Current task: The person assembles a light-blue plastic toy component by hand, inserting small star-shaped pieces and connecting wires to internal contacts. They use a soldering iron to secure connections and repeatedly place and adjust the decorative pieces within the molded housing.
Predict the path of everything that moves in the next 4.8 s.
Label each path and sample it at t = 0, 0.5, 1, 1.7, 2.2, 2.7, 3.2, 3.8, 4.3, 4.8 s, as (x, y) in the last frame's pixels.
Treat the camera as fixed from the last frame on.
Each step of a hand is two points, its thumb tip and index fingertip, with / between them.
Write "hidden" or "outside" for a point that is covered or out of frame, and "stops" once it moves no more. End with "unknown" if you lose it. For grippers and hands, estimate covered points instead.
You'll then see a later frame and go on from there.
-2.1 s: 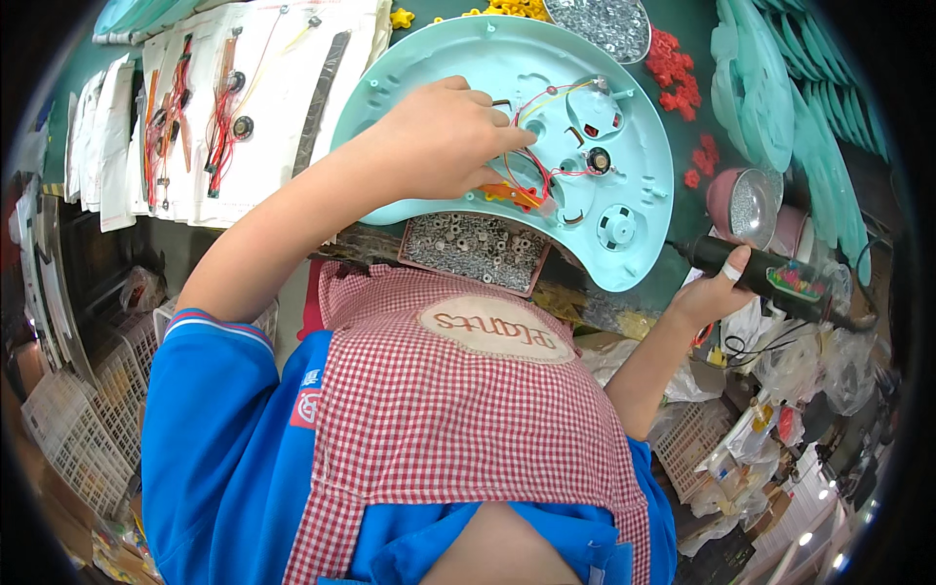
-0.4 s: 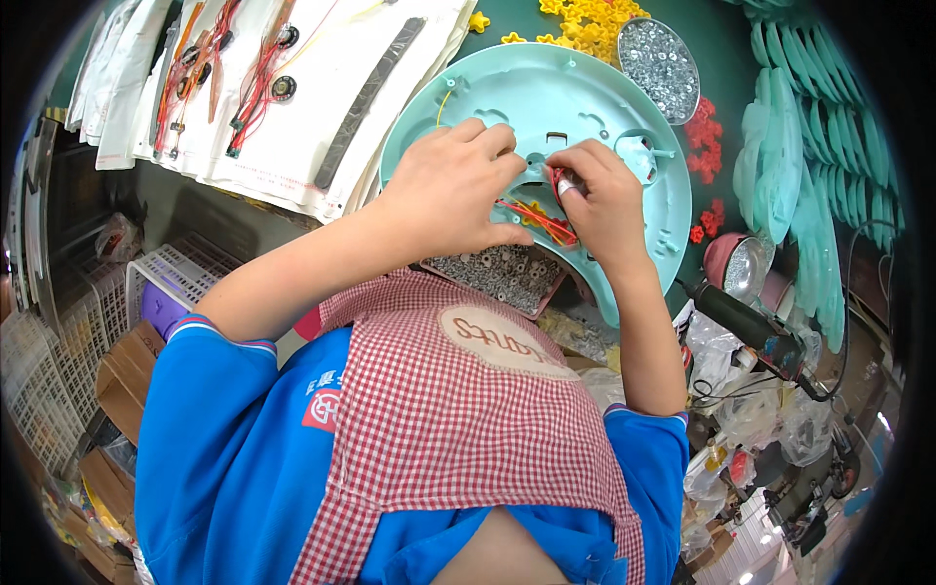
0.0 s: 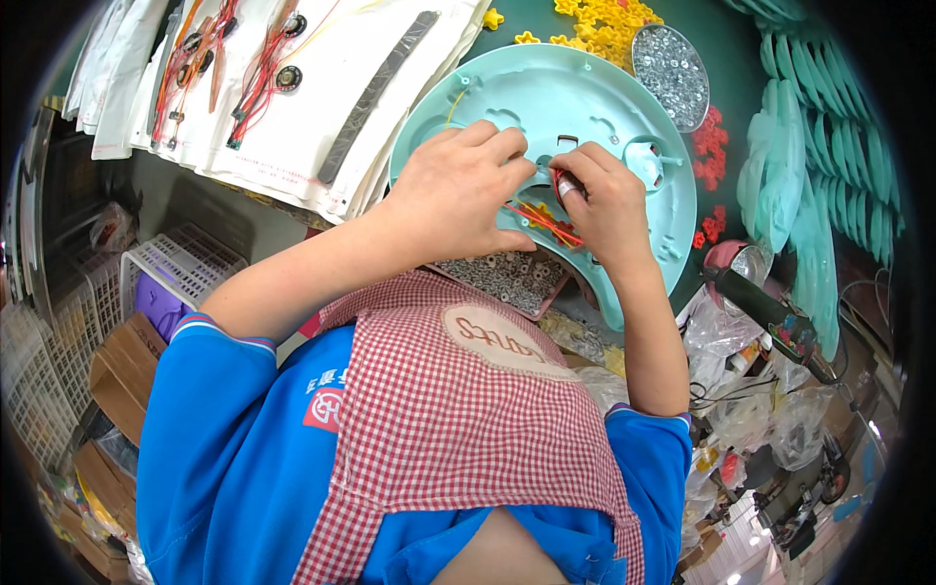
wire harness with speaker and circuit strip: (556, 214) (567, 217) (579, 216) (582, 214) (579, 220) (575, 226) (582, 223) (571, 218) hidden hidden
left hand: (515, 235)/(525, 171) (517, 238)/(532, 168) (526, 243)/(550, 165) (523, 242)/(547, 167) (535, 248)/(564, 168) (520, 237)/(538, 168) (523, 240)/(544, 168) (440, 216)/(456, 208) unknown
right hand: (562, 180)/(556, 165) (591, 177)/(586, 161) (613, 183)/(606, 157) (616, 178)/(601, 150) (617, 192)/(615, 179) (609, 217)/(612, 202) (627, 166)/(627, 148) (613, 138)/(612, 130) (758, 143)/(763, 134) (744, 160)/(763, 157)

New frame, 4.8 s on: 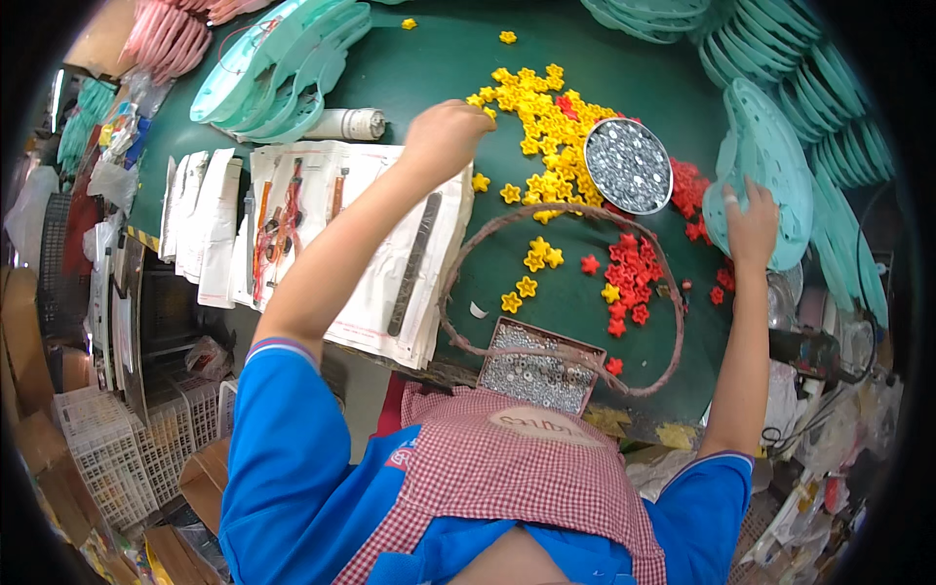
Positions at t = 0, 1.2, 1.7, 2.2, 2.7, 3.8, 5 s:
light-blue plastic toy housing: (765, 173) (562, 282) stops
red plastic star: hidden hidden (684, 225) (571, 342) stops
left hand: (461, 118)/(472, 105) (533, 327)/(543, 326) (541, 340)/(545, 336) (534, 336)/(550, 331) (534, 338)/(554, 341) (516, 382)/(515, 380) (550, 313)/(547, 310)
right hand: (732, 192)/(748, 176) (670, 227)/(667, 212) (676, 226)/(673, 212) (585, 341)/(576, 331) (586, 337)/(585, 328) (567, 386)/(553, 369) (587, 330)/(588, 324)

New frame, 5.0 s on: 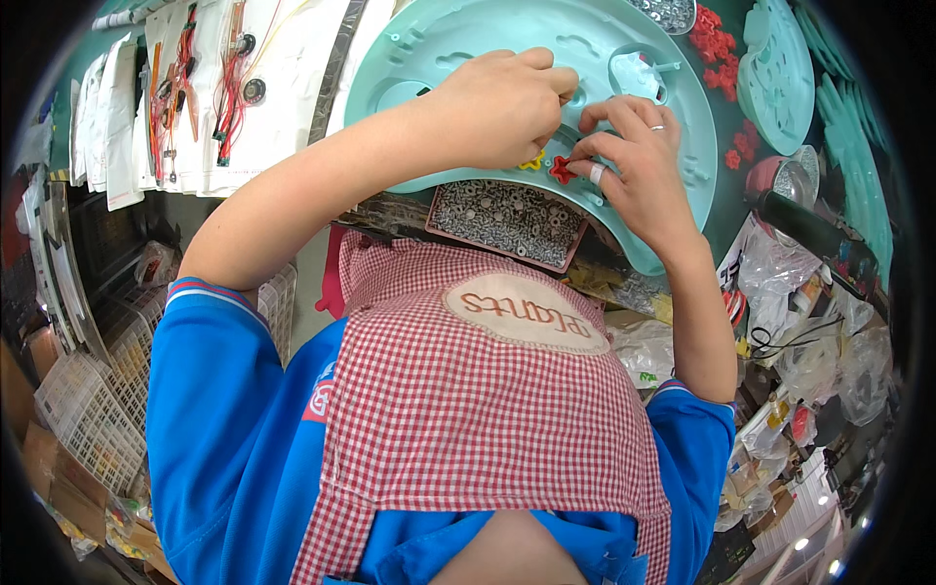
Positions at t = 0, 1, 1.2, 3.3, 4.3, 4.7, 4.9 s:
black electric screwdriver: (816, 240) (816, 240) (816, 240) (804, 323) (725, 328) (741, 325) (742, 319)
wire harness with speaker and circuit strip: (231, 102) (237, 106) (239, 107) hidden (454, 107) (448, 106) (446, 107)
wire harness with speaker and circuit strip: (234, 53) hidden hidden hidden (299, 58) stops
left hand: (530, 135)/(525, 131) (274, 63)/(272, 53) (229, 39)/(221, 48) unknown
right hand: (581, 163)/(583, 155) (589, 173)/(586, 152) (668, 172)/(678, 154) (787, 325)/(812, 244) (703, 398)/(767, 215) (725, 411)/(791, 222) (726, 400)/(787, 215)

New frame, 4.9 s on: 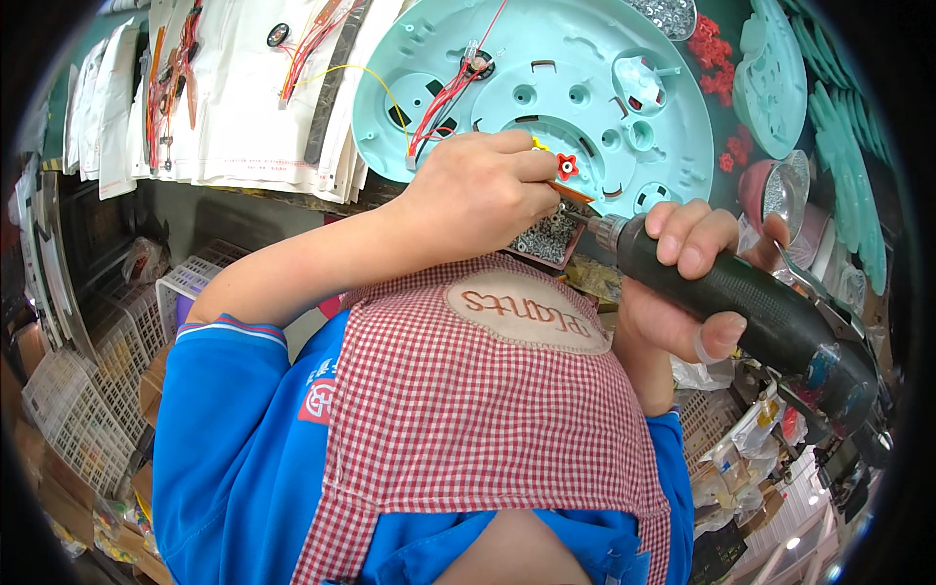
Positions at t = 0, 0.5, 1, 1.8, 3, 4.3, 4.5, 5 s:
black electric screwdriver: (746, 304) (806, 268) (832, 236) (755, 223) (715, 194) (581, 209) (538, 227) (606, 237)
wire harness with speaker and circuit strip: (449, 102) (446, 106) (452, 104) (473, 82) (476, 86) (474, 70) (461, 97) (461, 97)
left hand: (539, 207)/(540, 200) (550, 208)/(554, 191) (562, 196)/(568, 178) (604, 173)/(607, 157) (539, 162)/(531, 153) (501, 189)/(514, 159) (502, 215)/(522, 200) (516, 230)/(527, 211)
right hand: (734, 383)/(784, 208) (753, 379)/(804, 217) (774, 362)/(814, 209) (649, 248)/(646, 141) (663, 218)/(706, 95) (611, 285)/(637, 158) (660, 334)/(691, 168) (733, 385)/(768, 179)

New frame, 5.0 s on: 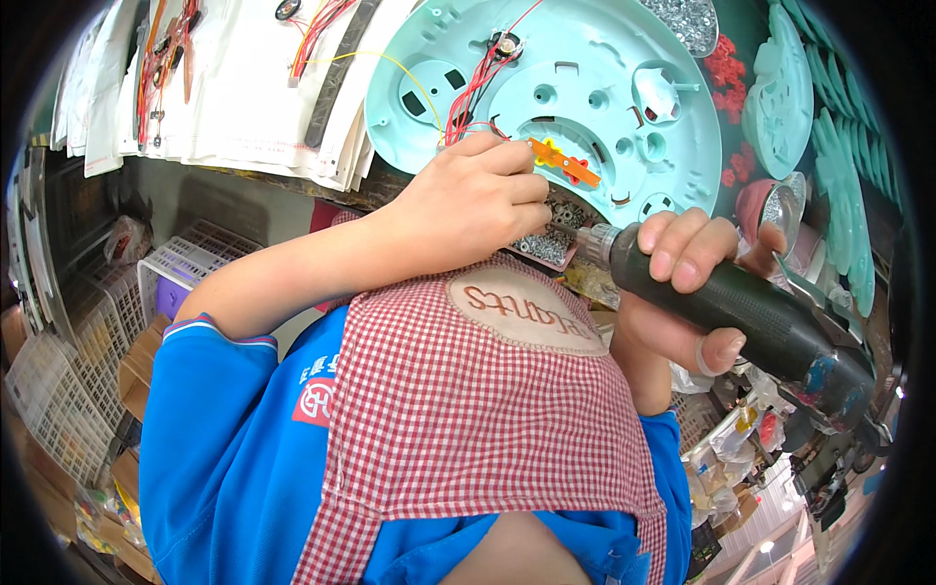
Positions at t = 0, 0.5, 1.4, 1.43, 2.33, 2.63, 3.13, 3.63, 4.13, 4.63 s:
black electric screwdriver: (743, 310) (771, 300) (800, 223) (812, 205) (814, 253) (800, 278) (803, 279) stops
wire harness with speaker and circuit strip: (477, 91) (477, 91) (475, 115) (476, 108) (596, 156) (606, 159) (602, 165) (623, 152) (632, 149) (612, 154)
left hand: (521, 229)/(534, 212) (550, 221)/(567, 199) (494, 76)/(498, 62) (497, 76)/(505, 60) (622, 146)/(638, 143) (633, 151)/(633, 144) (660, 157)/(674, 153) (652, 166)/(678, 143) (658, 152)/(693, 142) (637, 148)/(652, 143)
right hand: (735, 400)/(783, 210) (766, 392)/(810, 206) (804, 251)/(811, 134) (829, 237)/(836, 135) (836, 295)/(861, 219) (804, 284)/(829, 213) (807, 294)/(832, 222) (804, 343)/(844, 243) (810, 344)/(843, 241) (801, 299)/(828, 205)

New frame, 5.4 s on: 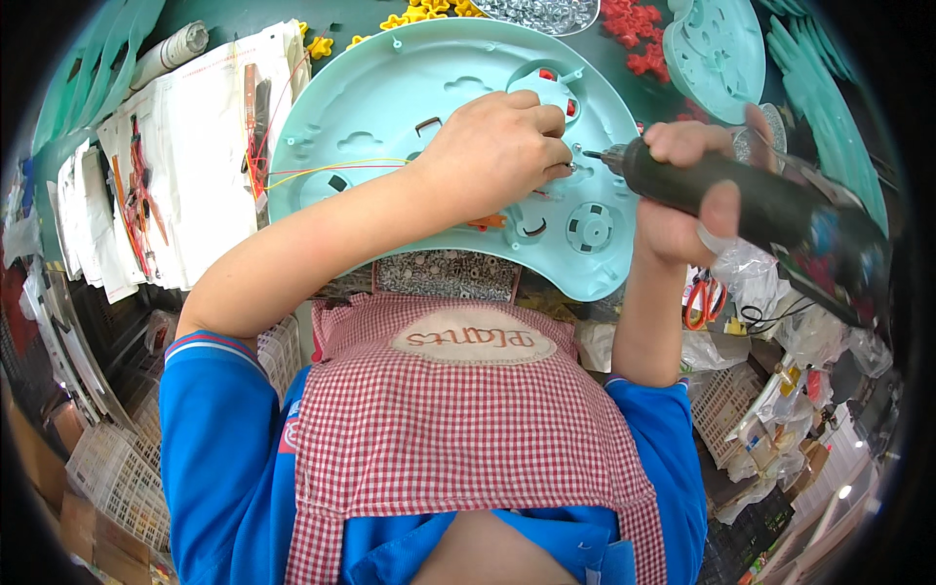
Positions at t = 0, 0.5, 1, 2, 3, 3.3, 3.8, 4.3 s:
black electric screwdriver: (753, 208) (759, 268) (756, 279) (779, 300) (763, 239) stops
wire harness with speaker and circuit strip: (524, 187) (529, 186) (525, 183) (502, 179) (476, 177) (449, 192) (462, 175) (474, 178)
wire harness with speaker and circuit strip: (256, 135) (256, 135) (256, 135) (256, 135) (277, 147) (272, 146) (264, 145) (234, 172)
left hand: (548, 165)/(553, 156) (544, 181)/(547, 163) (542, 194)/(543, 165) (490, 192)/(479, 157) (279, 166)/(273, 134) (245, 159)/(243, 138) (212, 136)/(218, 133) (440, 232)/(418, 151)
right hand: (726, 198)/(752, 100) (770, 341)/(807, 173) (772, 358)/(812, 188) (811, 317)/(827, 216) (580, 138)/(563, 121) (465, 150)/(443, 137) (455, 156)/(437, 152) (510, 144)/(480, 129)

